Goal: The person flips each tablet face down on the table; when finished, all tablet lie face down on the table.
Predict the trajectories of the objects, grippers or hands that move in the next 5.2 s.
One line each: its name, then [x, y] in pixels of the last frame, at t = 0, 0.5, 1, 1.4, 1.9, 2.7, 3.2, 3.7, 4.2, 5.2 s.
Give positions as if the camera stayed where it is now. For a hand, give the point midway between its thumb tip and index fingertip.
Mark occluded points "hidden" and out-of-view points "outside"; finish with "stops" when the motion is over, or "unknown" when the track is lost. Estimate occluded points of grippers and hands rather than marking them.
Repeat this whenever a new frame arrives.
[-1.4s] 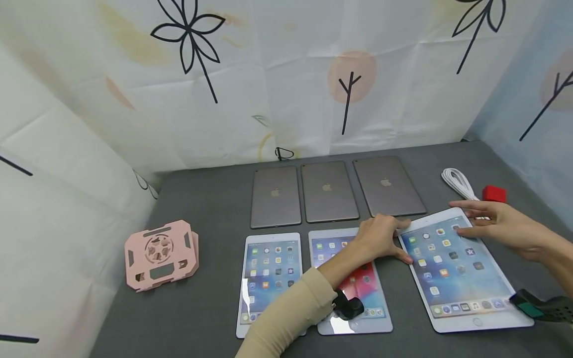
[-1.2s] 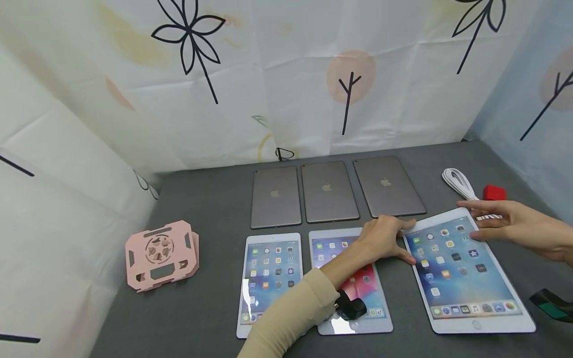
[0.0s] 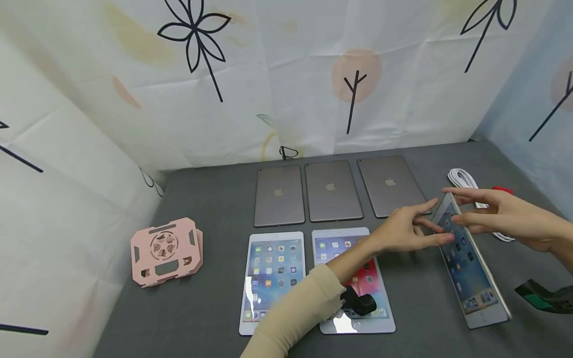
white-front gold iPad: [468, 261] [454, 260] [439, 264] [433, 265] [430, 267] stops
left hand: [445, 220] [435, 217] [414, 221] [404, 225] [395, 233] [394, 242] [397, 238] [396, 239] [374, 246] [320, 245]
right hand: [449, 201] [438, 214] [430, 229] [430, 232] [428, 233] [430, 235] [431, 235] [426, 233] [391, 227] [364, 244]

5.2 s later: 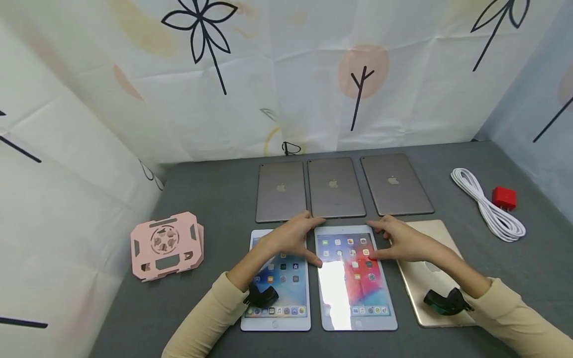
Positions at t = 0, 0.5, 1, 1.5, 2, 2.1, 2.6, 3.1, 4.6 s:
white-front gold iPad: [354, 275] [354, 275] [355, 274] [356, 274] [368, 271] [374, 269] [389, 264] [385, 263] [351, 264]
left hand: [323, 243] [324, 246] [323, 246] [326, 245] [339, 243] [345, 242] [369, 238] [371, 238] [334, 227]
right hand: [367, 242] [368, 242] [369, 234] [369, 234] [381, 224] [385, 221] [393, 212] [381, 209] [361, 243]

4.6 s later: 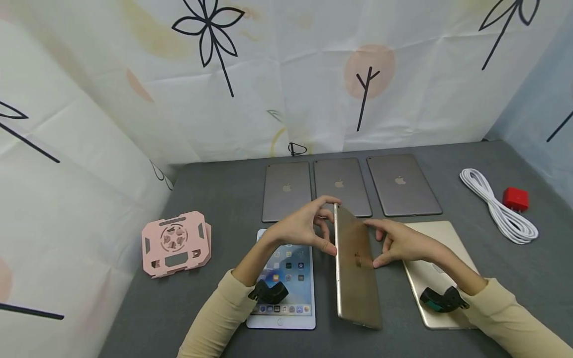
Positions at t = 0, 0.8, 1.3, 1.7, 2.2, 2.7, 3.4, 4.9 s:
left hand: [339, 226] [321, 238] [322, 241] [325, 242] [329, 244] [329, 244] [331, 245] [266, 250]
right hand: [367, 243] [369, 247] [374, 241] [374, 238] [374, 241] [374, 242] [371, 242] [309, 244]

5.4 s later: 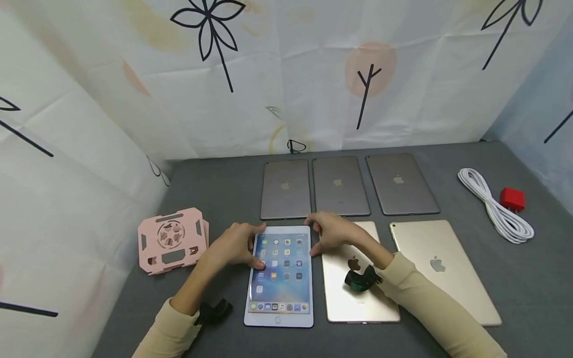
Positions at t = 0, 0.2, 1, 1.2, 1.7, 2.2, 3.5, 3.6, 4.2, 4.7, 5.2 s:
white-front gold iPad: [280, 274] [280, 275] [294, 271] [299, 269] [312, 266] [316, 263] [298, 261] [297, 261] [292, 262] [286, 265] [283, 270]
left hand: [264, 246] [264, 246] [277, 246] [284, 244] [301, 242] [311, 240] [293, 216] [293, 217] [282, 221] [266, 227] [258, 238]
right hand: [306, 241] [307, 242] [313, 228] [318, 225] [325, 218] [323, 213] [301, 229] [303, 233] [306, 238] stops

